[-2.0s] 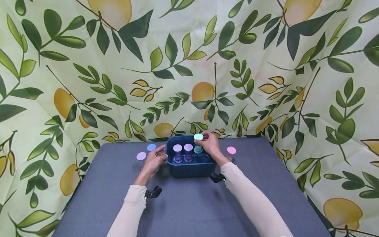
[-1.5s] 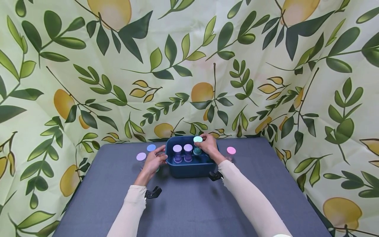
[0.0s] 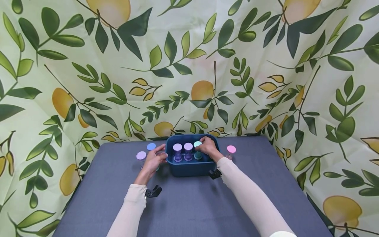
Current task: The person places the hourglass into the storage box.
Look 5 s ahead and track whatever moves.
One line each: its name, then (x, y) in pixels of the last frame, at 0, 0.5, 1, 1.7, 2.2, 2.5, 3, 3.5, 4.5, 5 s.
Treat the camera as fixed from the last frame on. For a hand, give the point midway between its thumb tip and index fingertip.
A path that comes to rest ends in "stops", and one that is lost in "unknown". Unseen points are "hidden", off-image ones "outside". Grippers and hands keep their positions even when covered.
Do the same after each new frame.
right hand: (200, 147) (199, 147) (202, 141) (217, 137) (230, 137) (237, 139) (238, 146) (236, 150) stops

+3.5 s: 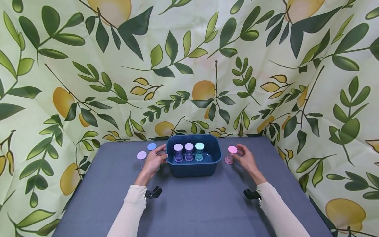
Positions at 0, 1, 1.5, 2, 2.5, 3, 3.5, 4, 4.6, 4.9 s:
pink hourglass: (230, 155) (230, 154) (231, 153) (232, 149) (232, 145) (230, 141) (224, 139) (216, 139) (204, 142) (199, 143)
right hand: (237, 151) (235, 152) (236, 149) (237, 145) (237, 139) (235, 135) (229, 133) (220, 134) (207, 136) (201, 138)

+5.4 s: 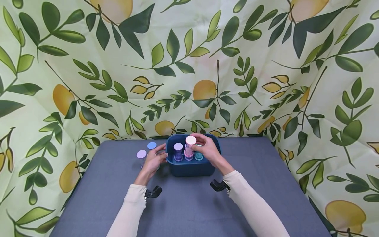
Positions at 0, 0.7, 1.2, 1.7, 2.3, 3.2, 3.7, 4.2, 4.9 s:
pink hourglass: (189, 146) (179, 155) (178, 157) (177, 160) stops
right hand: (191, 142) (180, 151) (178, 154) (177, 159) (178, 162) (182, 157) (192, 148) (207, 140) (224, 141)

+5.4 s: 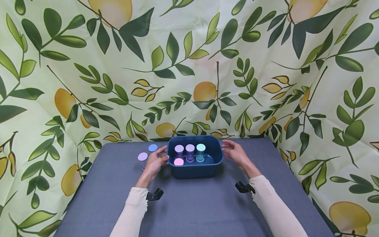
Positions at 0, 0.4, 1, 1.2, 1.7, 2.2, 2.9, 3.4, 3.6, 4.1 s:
left hand: (169, 152) (169, 152) (169, 152) (168, 151) (161, 147) (146, 149) (137, 158) (141, 158) stops

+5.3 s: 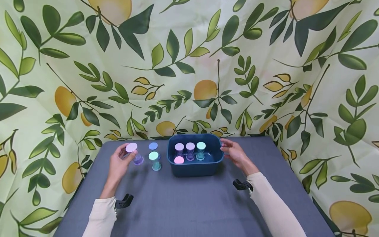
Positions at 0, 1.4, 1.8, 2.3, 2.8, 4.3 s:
purple hourglass: (135, 153) (179, 142) (189, 145) (200, 150) (206, 153) (212, 161)
left hand: (133, 149) (180, 135) (191, 139) (203, 145) (210, 151) (214, 161)

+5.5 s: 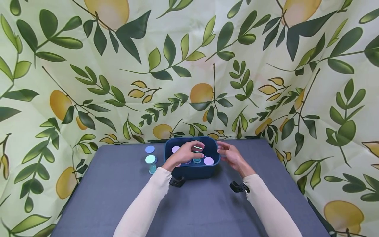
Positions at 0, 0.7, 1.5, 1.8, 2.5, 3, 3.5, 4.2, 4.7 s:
left hand: (206, 152) (190, 149) (158, 148) (151, 150) (147, 159) (152, 160) (152, 160) (149, 159) (146, 156)

